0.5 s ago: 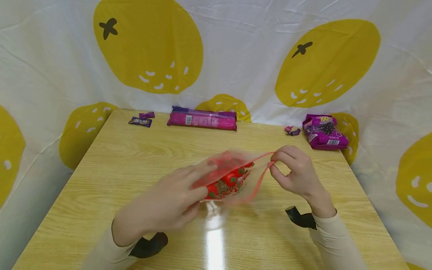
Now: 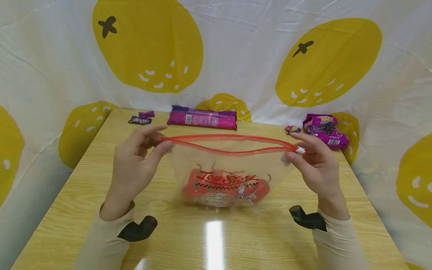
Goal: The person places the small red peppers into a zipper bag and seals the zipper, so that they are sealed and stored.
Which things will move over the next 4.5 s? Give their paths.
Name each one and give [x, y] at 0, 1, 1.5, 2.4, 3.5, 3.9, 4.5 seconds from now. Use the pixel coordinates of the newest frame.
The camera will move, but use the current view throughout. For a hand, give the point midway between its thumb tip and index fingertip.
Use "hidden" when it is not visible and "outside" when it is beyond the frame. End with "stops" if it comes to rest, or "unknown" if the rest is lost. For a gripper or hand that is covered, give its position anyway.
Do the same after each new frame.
clear Toy Story zipper bag of red peppers: [227, 174] [223, 172] [227, 176] [228, 175] [231, 174] [246, 167] [244, 167]
left hand: [169, 139] [181, 128] [276, 145] [256, 140] [228, 137] [205, 126] [198, 130]
right hand: [291, 149] [281, 140] [285, 143] [294, 142] [290, 143] [310, 140] [311, 137]

